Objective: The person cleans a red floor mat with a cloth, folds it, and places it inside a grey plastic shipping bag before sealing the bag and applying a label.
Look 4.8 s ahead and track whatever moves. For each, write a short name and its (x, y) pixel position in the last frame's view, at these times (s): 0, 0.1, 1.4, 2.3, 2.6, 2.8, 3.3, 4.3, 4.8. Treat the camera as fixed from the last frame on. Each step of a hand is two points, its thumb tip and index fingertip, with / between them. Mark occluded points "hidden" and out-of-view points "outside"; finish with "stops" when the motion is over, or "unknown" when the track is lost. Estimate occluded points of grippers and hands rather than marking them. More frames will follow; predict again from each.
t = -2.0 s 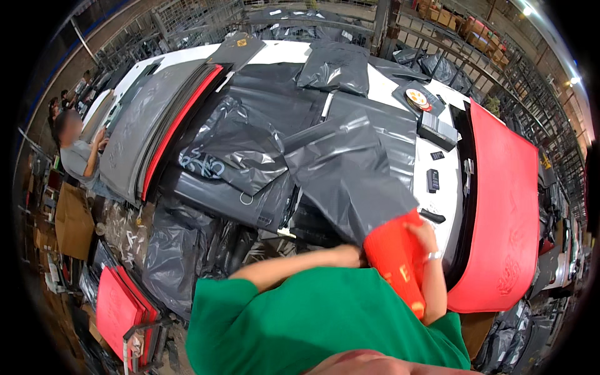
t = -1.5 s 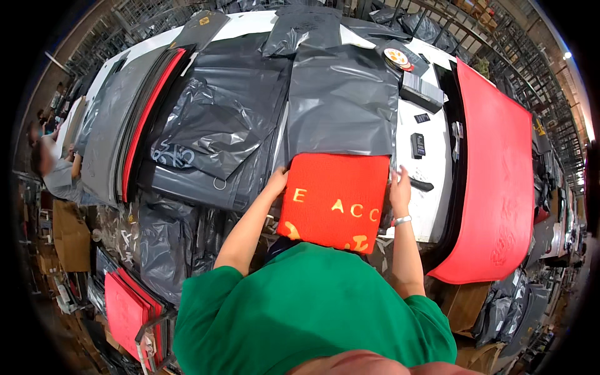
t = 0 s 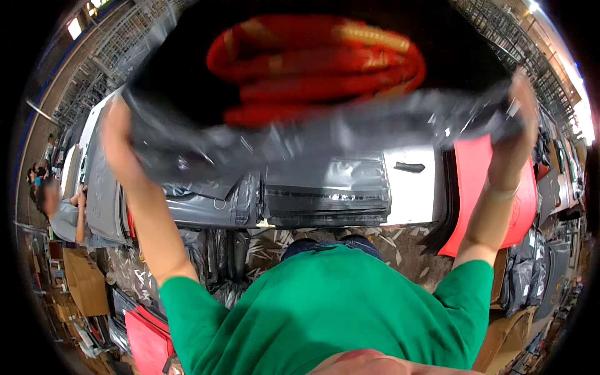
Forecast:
red floor mat with gold lettering: (316, 67) (313, 139) hidden hidden hidden hidden hidden hidden hidden
grey plastic shipping bag: (319, 117) (313, 127) (310, 169) (300, 162) (299, 164) (302, 160) (303, 158) (292, 163) (292, 163)
white shipping label: hidden hidden hidden hidden hidden hidden hidden (317, 181) (290, 204)
left hand: (118, 101)/(138, 85) (201, 203)/(200, 210) (221, 280)/(217, 271) (269, 228)/(262, 229) (288, 196)/(256, 181) (284, 191)/(250, 178) (283, 192)/(260, 183) (328, 215)/(331, 216) (313, 223)/(313, 227)
right hand: (511, 96)/(502, 82) (440, 155)/(437, 154) (396, 218)/(394, 208) (367, 179)/(371, 184) (342, 191)/(346, 179) (380, 174)/(380, 167) (410, 219)/(410, 213) (339, 209)/(331, 203) (321, 213)/(318, 214)

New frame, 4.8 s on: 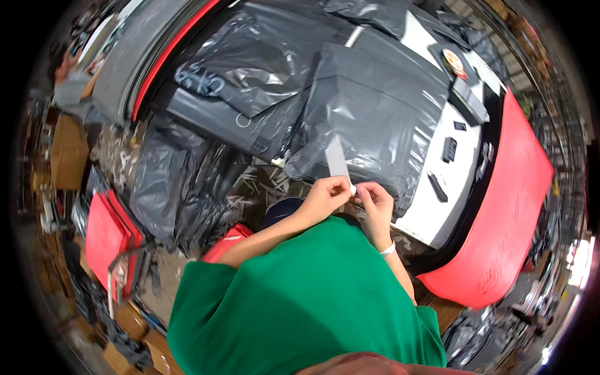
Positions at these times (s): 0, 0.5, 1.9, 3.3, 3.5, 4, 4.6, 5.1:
grey plastic shipping bag: (356, 122) (356, 122) (519, 29) hidden hidden hidden hidden hidden
white shipping label: (337, 161) (378, 148) hidden hidden hidden hidden hidden hidden
red floor mat with gold lettering: (506, 206) (506, 206) (506, 206) (492, 236) (495, 234) (486, 224) (489, 230) (522, 246)
small black card: hidden hidden hidden hidden hidden (449, 148) (520, 207) (510, 243)
left hand: (349, 193)/(346, 197) (235, 215)/(230, 212) (473, 122)/(479, 118) (418, 258)/(420, 257) (426, 216)/(427, 212) (435, 156)/(436, 150) (505, 204)/(507, 203) (475, 265)/(478, 264)
right hand: (361, 188)/(357, 187) (377, 170)/(379, 167) (517, 76)/(515, 69) (417, 284)/(423, 283) (443, 293)/(443, 293) (447, 289)/(447, 290) (449, 291)/(449, 291) (482, 310)/(492, 300)

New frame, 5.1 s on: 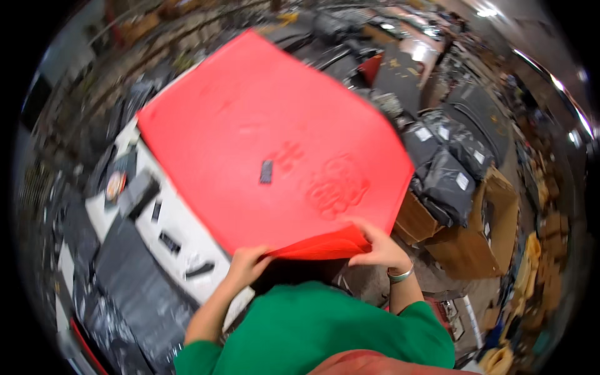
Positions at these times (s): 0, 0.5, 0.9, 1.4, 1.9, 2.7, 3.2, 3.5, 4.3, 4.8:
red floor mat with gold lettering: (272, 145) (309, 128) (306, 122) (325, 138) (331, 170) (289, 198) (312, 193) (305, 193) (312, 257) (258, 320)
left hand: (273, 258)/(275, 249) (234, 161)/(225, 140) (283, 136)/(281, 119) (260, 163)/(262, 147) (291, 277)/(289, 277) (249, 193)/(244, 191) (247, 165)/(258, 170) (248, 184)/(242, 188) (328, 305)/(325, 288) (192, 323)/(185, 313)
right hand: (348, 259)/(344, 226) (408, 157)/(406, 153) (405, 199)/(403, 198) (407, 232)/(408, 218) (303, 102)/(287, 95) (334, 251)/(336, 238) (277, 203)/(284, 192) (317, 224)/(332, 204) (330, 229)/(328, 209) (265, 329)/(264, 312)

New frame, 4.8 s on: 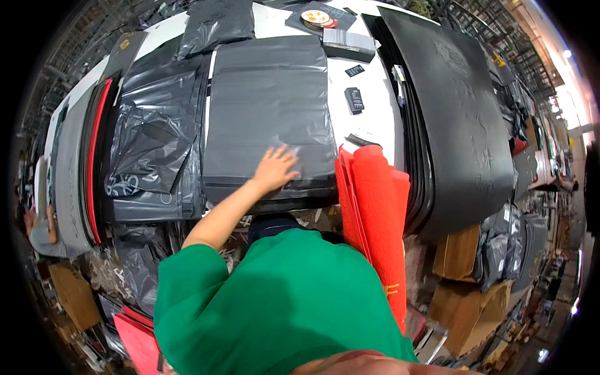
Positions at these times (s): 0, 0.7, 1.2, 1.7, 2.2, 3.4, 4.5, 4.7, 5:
red floor mat with gold lettering: (375, 220) (314, 213) (321, 198) (333, 195) (283, 167) (283, 189) hidden hidden hidden
grey plastic shipping bag: (269, 117) (279, 97) (286, 91) (268, 102) (260, 70) (266, 115) (262, 141) (268, 142) (273, 148)
left hand: (303, 176)/(304, 161) (251, 150)/(258, 141) (244, 158)/(265, 138) (280, 203)/(269, 200) (233, 156)/(238, 153) (220, 201)/(221, 204) (220, 226)/(214, 221) (242, 200)/(237, 192) (314, 224)/(312, 223)
right hand: (384, 231)/(388, 217) (325, 212)/(330, 188) (338, 194)/(347, 184) (338, 176)/(349, 165) (302, 135)/(323, 120) (346, 163)/(346, 163) (332, 198)/(331, 201) (334, 205)/(335, 210) (339, 209)/(336, 210)

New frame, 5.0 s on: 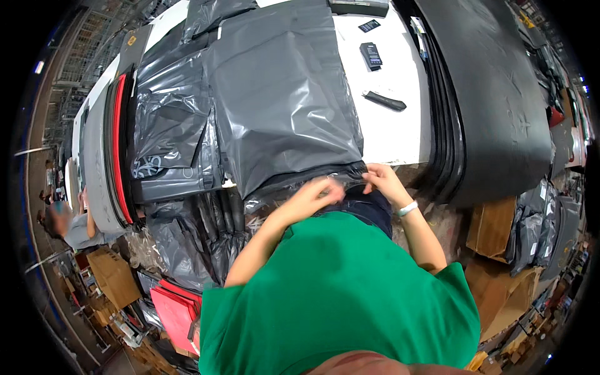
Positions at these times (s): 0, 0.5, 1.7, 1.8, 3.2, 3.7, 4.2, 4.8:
grey plastic shipping bag: (286, 112) (285, 115) (272, 104) (272, 106) (247, 111) (247, 111) (247, 111) (249, 99)
white shipping label: hidden hidden hidden hidden (328, 115) (303, 137) (297, 110) (309, 114)
left hand: (333, 192)/(331, 191) (225, 207)/(216, 194) (260, 144)/(228, 138) (259, 144)/(228, 137) (313, 159)/(318, 155) (303, 162)/(305, 163) (238, 211)/(238, 211) (248, 121)/(232, 121)
right hand: (362, 175)/(359, 176) (385, 157)/(376, 143) (352, 104)/(348, 104) (359, 107)/(358, 104) (341, 158)/(334, 153) (312, 166)/(312, 157) (300, 128)/(298, 120) (341, 148)/(345, 123)

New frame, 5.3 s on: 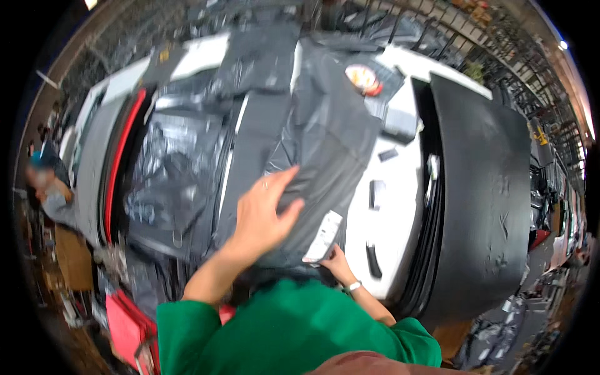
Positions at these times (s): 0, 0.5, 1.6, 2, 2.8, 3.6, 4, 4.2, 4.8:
grey plastic shipping bag: (319, 155) outside hidden hidden hidden hidden hidden hidden hidden
black embossed floor mats: (480, 192) (480, 192) (480, 192) (480, 192) (489, 177) (491, 180) (496, 179) (498, 179) (503, 183)
left hand: (295, 199)/(285, 168) (314, 258)/(325, 247) (398, 314)/(403, 308) (426, 241)/(428, 226) (453, 227)/(456, 211) (440, 194)/(440, 182) (438, 207)/(436, 185) (437, 206)/(437, 184) (450, 221)/(450, 216)
right hand: (320, 254)/(327, 239) (383, 126)/(375, 113) (477, 292)/(478, 288) (462, 283)/(470, 276) (456, 179)/(462, 165) (458, 176)/(459, 170) (464, 177)/(460, 179) (465, 178)/(461, 184) (484, 181)/(481, 191)

